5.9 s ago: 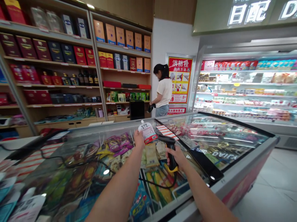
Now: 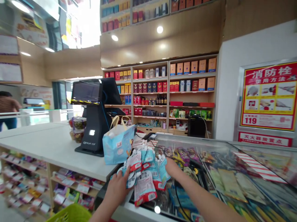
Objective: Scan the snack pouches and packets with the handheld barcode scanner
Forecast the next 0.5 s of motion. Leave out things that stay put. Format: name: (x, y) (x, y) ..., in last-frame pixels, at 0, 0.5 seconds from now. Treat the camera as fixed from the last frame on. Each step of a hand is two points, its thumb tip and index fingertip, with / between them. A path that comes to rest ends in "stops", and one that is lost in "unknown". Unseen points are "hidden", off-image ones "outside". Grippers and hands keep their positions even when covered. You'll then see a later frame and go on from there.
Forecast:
left hand: (129, 185)/(129, 166) (128, 192)/(129, 168)

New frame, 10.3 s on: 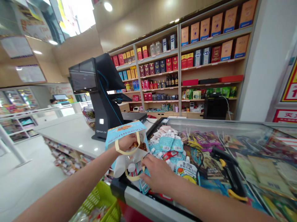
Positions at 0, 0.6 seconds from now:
small white packet with red dots: (139, 155) (189, 200)
left hand: (142, 138)/(138, 145) (184, 193)/(182, 192)
right hand: (142, 176)/(142, 168) (189, 195)/(185, 189)

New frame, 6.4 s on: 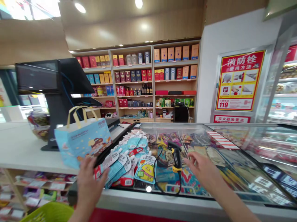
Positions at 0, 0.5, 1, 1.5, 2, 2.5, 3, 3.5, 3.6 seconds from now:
black and yellow barcode scanner: (176, 155) (184, 153) (207, 145) (173, 130) (177, 137) (170, 140) (171, 139) (166, 146) (166, 146)
blue spout pouch with yellow cartoon front: (146, 169) (146, 165) (148, 146) (150, 131) (165, 135) (162, 140) (147, 129) (145, 130) (144, 130)
left hand: (106, 168)/(96, 155) (144, 175)/(144, 163) unknown
right hand: (185, 159)/(187, 159) (180, 153)/(183, 156) (202, 147)/(202, 146) (171, 133)/(173, 134) (170, 139)/(174, 136) (164, 142)/(166, 140) (166, 142)/(169, 143) (161, 148)/(165, 149) (161, 148)/(165, 149)

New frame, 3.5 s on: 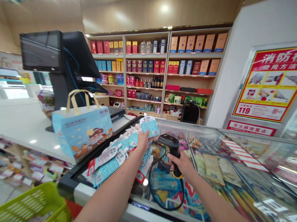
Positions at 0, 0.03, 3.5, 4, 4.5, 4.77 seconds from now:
black and yellow barcode scanner: (174, 152) (173, 152) (178, 144) (176, 142) stops
blue spout pouch with yellow cartoon front: (150, 128) (150, 128) (230, 153) stops
blue and white spout pouch: hidden hidden (136, 138) (144, 134) (153, 131) (157, 129)
left hand: (149, 130)/(148, 126) (149, 130)/(148, 127) (139, 134)/(134, 130) unknown
right hand: (167, 154)/(171, 155) (167, 154)/(171, 155) (173, 147)/(177, 146) (171, 146)/(174, 145) stops

